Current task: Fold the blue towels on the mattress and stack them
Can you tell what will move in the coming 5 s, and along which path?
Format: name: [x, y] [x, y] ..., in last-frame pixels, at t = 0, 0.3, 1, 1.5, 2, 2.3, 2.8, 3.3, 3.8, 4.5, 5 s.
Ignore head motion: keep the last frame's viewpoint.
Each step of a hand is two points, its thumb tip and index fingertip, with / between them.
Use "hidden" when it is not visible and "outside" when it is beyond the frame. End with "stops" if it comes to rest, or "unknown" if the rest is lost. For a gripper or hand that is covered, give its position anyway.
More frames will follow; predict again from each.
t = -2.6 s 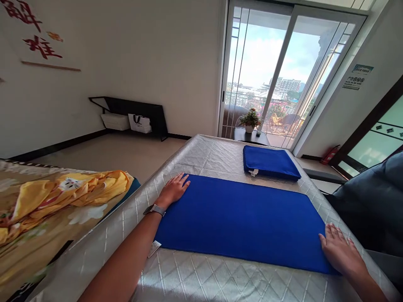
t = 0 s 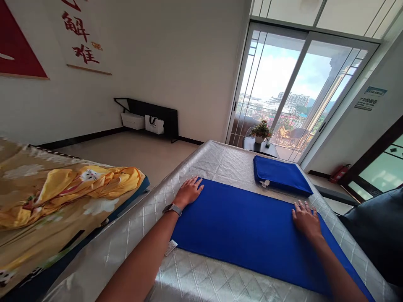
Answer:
right hand: [295, 210]/[295, 203] [234, 196]/[235, 189] [209, 191]/[216, 183] [212, 191]/[219, 183] [219, 191]/[227, 184] [224, 192]/[231, 185] [237, 195]/[244, 188] [254, 197]/[260, 190] [270, 201]/[274, 194] [287, 205]/[291, 198] [300, 207]/[303, 201]

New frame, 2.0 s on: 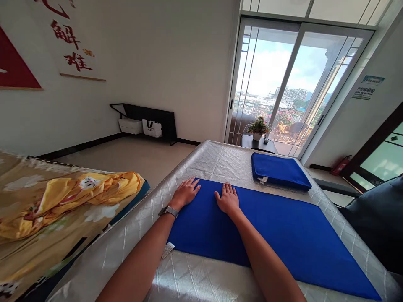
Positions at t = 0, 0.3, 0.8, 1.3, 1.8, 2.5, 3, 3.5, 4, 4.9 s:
right hand: [216, 191]/[224, 183] [221, 192]/[228, 184] [235, 193]/[242, 186] [252, 194]/[258, 187] [268, 197]/[272, 190] [286, 200]/[290, 193] [299, 202]/[302, 196] [304, 203]/[308, 198] [308, 203]/[313, 197] [192, 207]/[205, 194]

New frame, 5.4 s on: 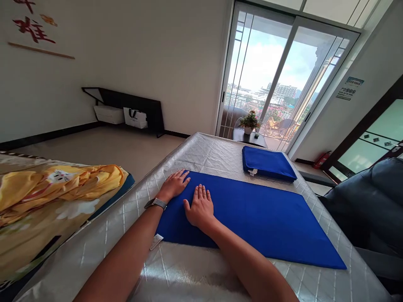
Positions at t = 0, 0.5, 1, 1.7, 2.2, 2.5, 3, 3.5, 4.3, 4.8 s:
right hand: [184, 199]/[197, 186] [195, 199]/[207, 187] [212, 199]/[222, 188] [238, 199]/[246, 190] [254, 199]/[262, 192] [265, 201]/[272, 194] [280, 205]/[287, 198] [294, 208]/[301, 202] [298, 209]/[305, 204] [253, 202]/[259, 194]

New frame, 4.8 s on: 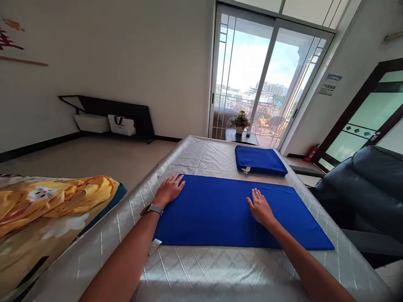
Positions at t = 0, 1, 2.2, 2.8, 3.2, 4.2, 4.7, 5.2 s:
right hand: [248, 199]/[253, 191] [167, 222]/[179, 203] [258, 219]/[262, 206] [286, 219]/[291, 209] [297, 220]/[302, 211] [229, 191]/[233, 182] [191, 185]/[197, 177] [237, 182]/[242, 176]

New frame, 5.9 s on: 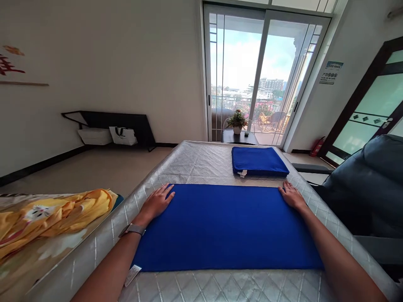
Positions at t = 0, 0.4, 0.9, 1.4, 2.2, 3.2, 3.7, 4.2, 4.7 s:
right hand: [280, 188]/[285, 182] [281, 188]/[285, 182] [281, 188]/[285, 182] [281, 188]/[285, 182] [281, 188]/[285, 183] [178, 201]/[187, 189] unknown

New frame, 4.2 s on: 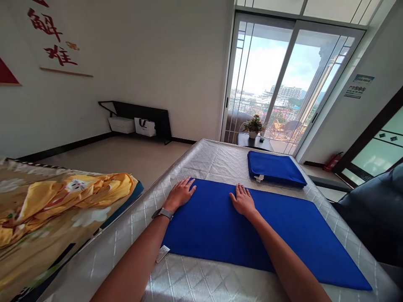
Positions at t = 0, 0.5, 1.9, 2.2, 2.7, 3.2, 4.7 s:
right hand: [230, 193]/[236, 185] [274, 198]/[279, 191] [220, 200]/[225, 188] [189, 210]/[199, 195] [204, 209]/[212, 195] [216, 208]/[225, 195] [273, 209]/[284, 203]

